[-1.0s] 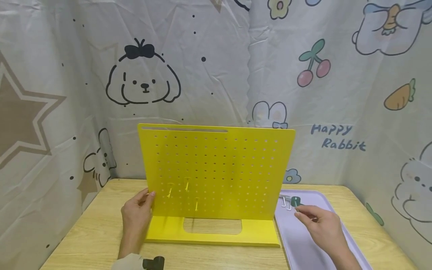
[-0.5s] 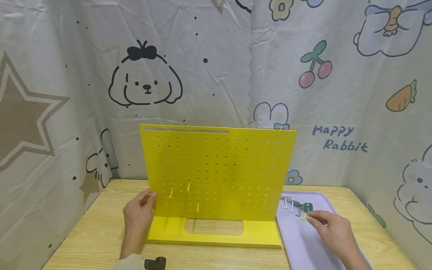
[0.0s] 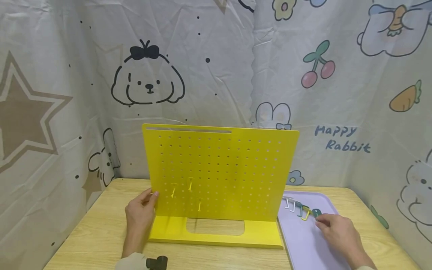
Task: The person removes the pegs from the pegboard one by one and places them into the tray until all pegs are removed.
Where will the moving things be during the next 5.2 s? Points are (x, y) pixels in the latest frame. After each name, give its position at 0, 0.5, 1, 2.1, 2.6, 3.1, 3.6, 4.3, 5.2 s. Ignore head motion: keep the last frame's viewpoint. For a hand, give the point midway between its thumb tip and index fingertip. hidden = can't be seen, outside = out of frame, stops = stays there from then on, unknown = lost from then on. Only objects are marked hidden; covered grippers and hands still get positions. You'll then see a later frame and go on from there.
yellow peg hook: (200, 205) (200, 205) (200, 205) (200, 205) (200, 205) (200, 205) (200, 205) (199, 205) (221, 201)
right hand: (313, 219) (311, 219) (306, 216) (259, 201) (230, 207) (213, 208) (201, 210) (196, 210) (218, 209)

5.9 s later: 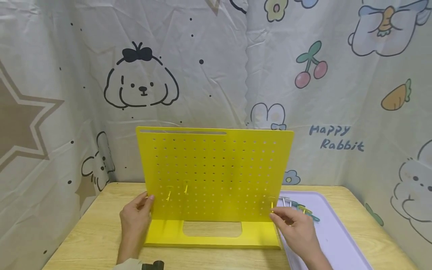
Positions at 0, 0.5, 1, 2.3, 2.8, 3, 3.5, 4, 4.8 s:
yellow peg hook: (272, 204) (301, 208) (319, 217) (317, 219) (318, 221) (318, 222) stops
right hand: (269, 211) (296, 214) (314, 224) (312, 224) (296, 212) (285, 208) (263, 202) (238, 199) (204, 195)

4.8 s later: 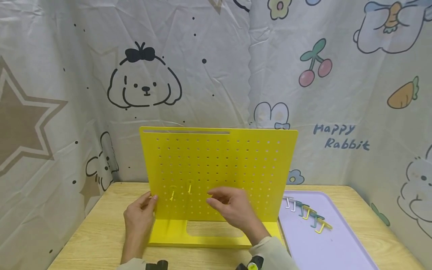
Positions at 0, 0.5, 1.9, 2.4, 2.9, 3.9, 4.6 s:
yellow peg hook: (190, 187) (190, 187) (197, 187) (232, 191) (267, 194) (320, 217) (330, 229)
right hand: (207, 195) (191, 193) (194, 194) (229, 197) (264, 200) (315, 222) (325, 232)

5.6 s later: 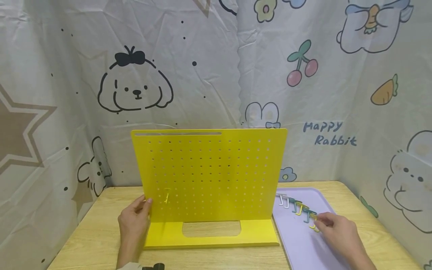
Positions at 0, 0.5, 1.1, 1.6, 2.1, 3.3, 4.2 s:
right hand: (312, 218) (290, 207) (254, 203) (225, 200) (198, 201) (165, 203) (170, 202)

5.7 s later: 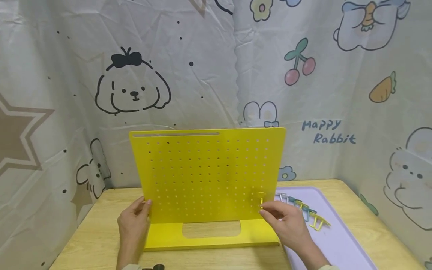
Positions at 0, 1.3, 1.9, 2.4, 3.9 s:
yellow peg hook: (261, 199) (325, 225) (334, 231) (330, 227) (334, 232)
right hand: (259, 208) (319, 232) (330, 237) (323, 234) (323, 202)

